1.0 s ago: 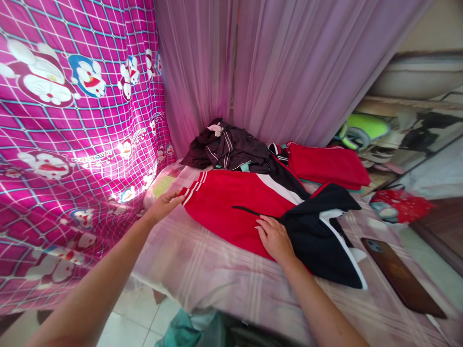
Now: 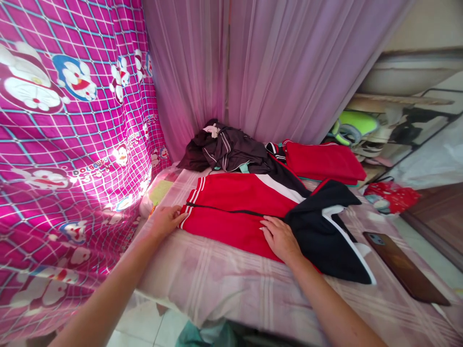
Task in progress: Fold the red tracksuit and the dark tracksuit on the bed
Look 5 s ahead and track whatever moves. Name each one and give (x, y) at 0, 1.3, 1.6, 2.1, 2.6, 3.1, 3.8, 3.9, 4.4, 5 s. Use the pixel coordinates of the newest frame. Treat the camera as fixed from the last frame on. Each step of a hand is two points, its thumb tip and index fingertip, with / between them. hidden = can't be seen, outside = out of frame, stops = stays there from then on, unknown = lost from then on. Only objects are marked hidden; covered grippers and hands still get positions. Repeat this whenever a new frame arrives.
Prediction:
red track jacket with black sleeves: (259, 215) (260, 215) (262, 214) (265, 214) (272, 211) (260, 211) (255, 211) (260, 211) stops
right hand: (264, 228)/(259, 223) (315, 241)/(308, 231) (346, 236)/(343, 234) (342, 235)/(336, 235) (348, 230)/(341, 232) (344, 243)/(339, 245) (324, 219)/(324, 211) (331, 221)/(329, 212) (322, 242)/(315, 237) (324, 242)/(316, 237)

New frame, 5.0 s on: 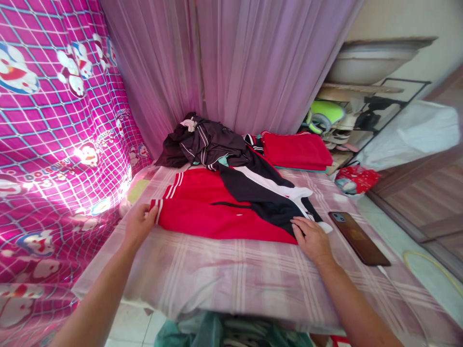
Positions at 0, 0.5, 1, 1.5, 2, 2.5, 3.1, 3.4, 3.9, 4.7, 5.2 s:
left hand: (156, 206)/(155, 211) (159, 209)/(153, 208) (210, 213)/(208, 214) (229, 237)/(233, 220) (223, 186)/(223, 186) (241, 179)/(247, 176) (247, 141)/(244, 139) (213, 157)/(212, 163) (182, 177)/(181, 178) (172, 220)/(180, 220) (211, 207)/(211, 197)
right hand: (295, 225)/(289, 222) (296, 225)/(291, 223) (298, 226)/(293, 225) (286, 222)/(282, 213) (295, 225)/(290, 222) (298, 223)/(292, 221) (301, 223)/(303, 213) (305, 226)/(301, 222) (310, 233)/(308, 231) (320, 242)/(317, 239) (235, 214)/(232, 200)

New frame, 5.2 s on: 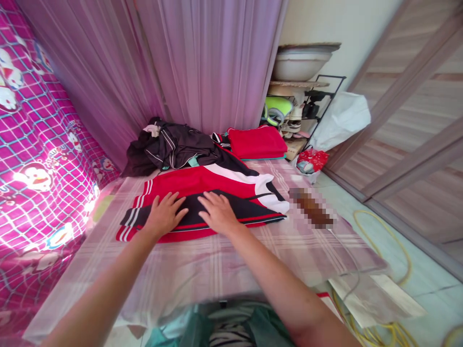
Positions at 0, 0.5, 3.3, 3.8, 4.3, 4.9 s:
left hand: (183, 209)/(183, 199) (179, 215)/(178, 202) (148, 189)/(144, 189) unknown
right hand: (205, 210)/(203, 198) (243, 209)/(242, 198) (226, 205)/(225, 196) stops

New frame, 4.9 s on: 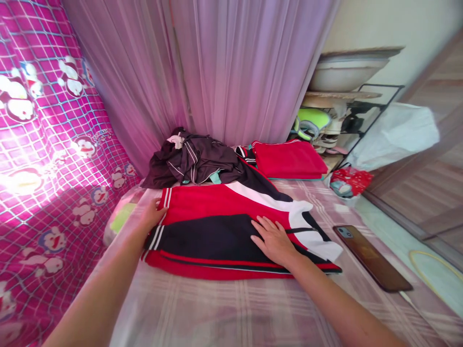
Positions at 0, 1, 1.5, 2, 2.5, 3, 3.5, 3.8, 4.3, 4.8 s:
left hand: (167, 208)/(164, 200) (164, 209)/(159, 201) (163, 209)/(168, 206) (163, 209)/(167, 205) (164, 208)/(166, 206) (164, 207)/(165, 208) (233, 219)/(232, 208) (241, 224)/(238, 209) (241, 222)/(238, 208) (226, 244)/(225, 233)
right hand: (253, 233)/(251, 221) (173, 189)/(176, 188) (185, 208)/(182, 199) (227, 186)/(225, 184) (242, 181)/(242, 177) (254, 195)/(252, 187) (277, 187)/(280, 188) (278, 185)/(281, 184) (273, 209)/(270, 199) (291, 248)/(283, 240)

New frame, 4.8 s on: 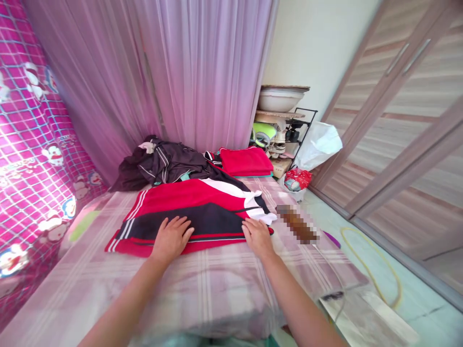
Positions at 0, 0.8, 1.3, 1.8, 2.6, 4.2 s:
left hand: (191, 229)/(192, 223) (181, 248)/(177, 233) (184, 252)/(177, 233) (180, 248)/(176, 233) (175, 247)/(174, 232) (150, 235)/(156, 228)
right hand: (244, 226)/(239, 223) (244, 227)/(241, 223) (245, 228)/(241, 222) (244, 227)/(241, 222) (244, 227)/(240, 222) (219, 227)/(212, 219)

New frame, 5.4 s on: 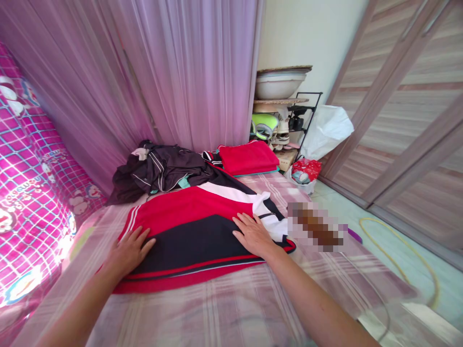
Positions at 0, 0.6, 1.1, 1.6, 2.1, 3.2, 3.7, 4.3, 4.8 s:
left hand: (147, 242)/(152, 235) (167, 227)/(164, 216) (152, 213)/(148, 207) (136, 210)/(136, 211) unknown
right hand: (234, 231)/(232, 218) (209, 230)/(208, 218) (214, 229)/(212, 219) (214, 229)/(212, 219) (215, 229)/(212, 219) (215, 229)/(212, 219) (234, 216)/(236, 208) (237, 202)/(238, 193) (206, 200)/(206, 194)

